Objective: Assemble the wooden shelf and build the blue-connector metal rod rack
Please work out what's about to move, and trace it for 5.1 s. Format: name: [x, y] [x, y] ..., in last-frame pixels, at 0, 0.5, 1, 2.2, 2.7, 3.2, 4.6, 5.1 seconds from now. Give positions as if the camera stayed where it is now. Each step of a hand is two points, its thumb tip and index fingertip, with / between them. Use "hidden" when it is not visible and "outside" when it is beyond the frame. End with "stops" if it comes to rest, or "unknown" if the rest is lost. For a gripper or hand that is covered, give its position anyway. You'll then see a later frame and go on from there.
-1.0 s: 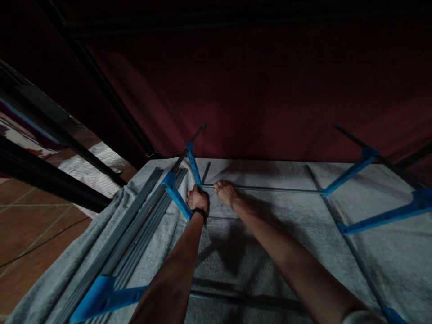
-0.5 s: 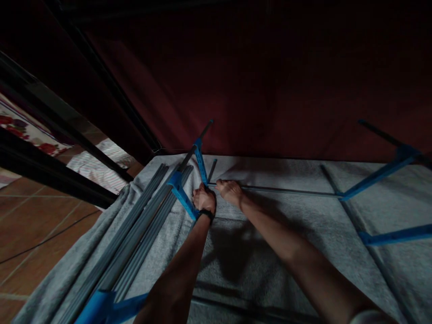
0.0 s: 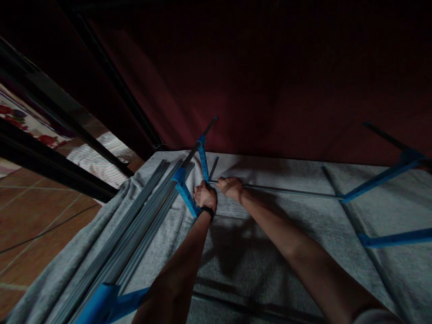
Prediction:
metal rod rack with blue connectors: [267, 225] [263, 223] [260, 223] [269, 259] [285, 284] [272, 266] outside outside
left hand: [208, 189]/[206, 184] [211, 188]/[208, 185] [212, 189]/[203, 179] [279, 323]/[282, 310] outside [171, 290]/[169, 284] outside [263, 283]/[263, 266]
right hand: [217, 185]/[221, 185] [248, 197]/[245, 188] [348, 267]/[344, 252] unknown

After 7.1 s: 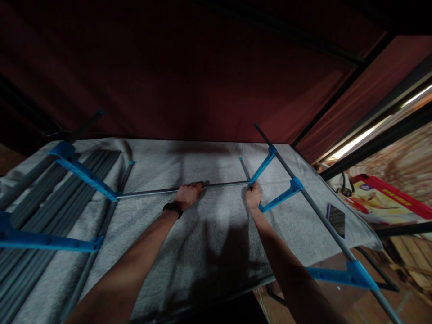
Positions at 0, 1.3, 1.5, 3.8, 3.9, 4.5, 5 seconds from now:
left hand: [202, 190]/[204, 187] [175, 194]/[170, 195] [176, 195]/[170, 195] [175, 196]/[176, 195] [174, 196]/[176, 195] [173, 196]/[177, 194] [185, 220]/[195, 212]
right hand: [250, 190]/[254, 182] [249, 191]/[252, 184] [249, 191]/[252, 185] [247, 199]/[254, 190] [237, 218]/[240, 204] [228, 233]/[230, 217] [228, 231]/[230, 216]

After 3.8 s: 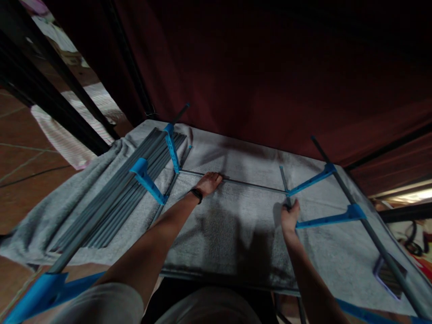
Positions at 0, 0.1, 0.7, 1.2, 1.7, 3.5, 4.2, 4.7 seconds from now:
metal rod rack with blue connectors: [229, 227] [230, 226] [229, 225] [229, 225] [229, 225] [238, 230] [234, 231] [238, 231]
left hand: [220, 182]/[220, 182] [220, 182]/[220, 182] [220, 182]/[223, 181] [227, 204]/[235, 201] [226, 221]/[234, 218] [180, 193]/[184, 188] [179, 192]/[183, 187] [181, 186]/[185, 182]
right hand: [283, 207]/[292, 200] [271, 220]/[275, 209] [260, 230]/[263, 217] stops

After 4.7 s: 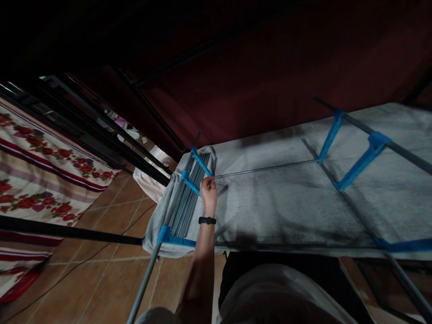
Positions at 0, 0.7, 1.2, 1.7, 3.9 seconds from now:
metal rod rack with blue connectors: [273, 207] [266, 202] [263, 202] [262, 202] [265, 206]
left hand: [211, 182]/[213, 179] [195, 153]/[187, 149] [190, 157]/[191, 157] [192, 157]/[190, 157] [241, 174]/[240, 174]

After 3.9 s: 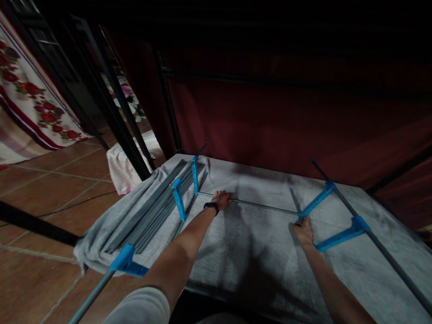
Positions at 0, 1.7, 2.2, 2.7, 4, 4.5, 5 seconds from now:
gray metal rod: hidden hidden hidden [182, 146] [233, 214] [232, 215] [247, 210]
right hand: [295, 223]/[305, 215] [275, 237]/[276, 226] [275, 236]/[276, 226] [275, 235]/[276, 225] [285, 230]/[282, 223] [301, 216]/[300, 216] [311, 196]/[311, 197]

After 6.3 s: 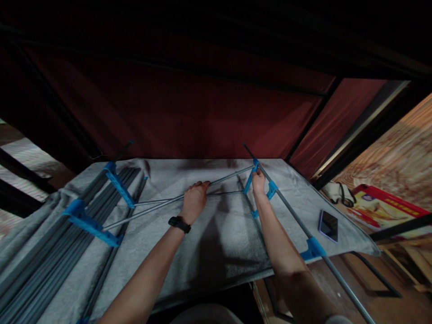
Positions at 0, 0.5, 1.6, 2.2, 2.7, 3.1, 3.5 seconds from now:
gray metal rod: [189, 193] [188, 197] [178, 167] stops
left hand: [205, 188]/[210, 184] [218, 186]/[220, 184] [221, 169]/[220, 170] stops

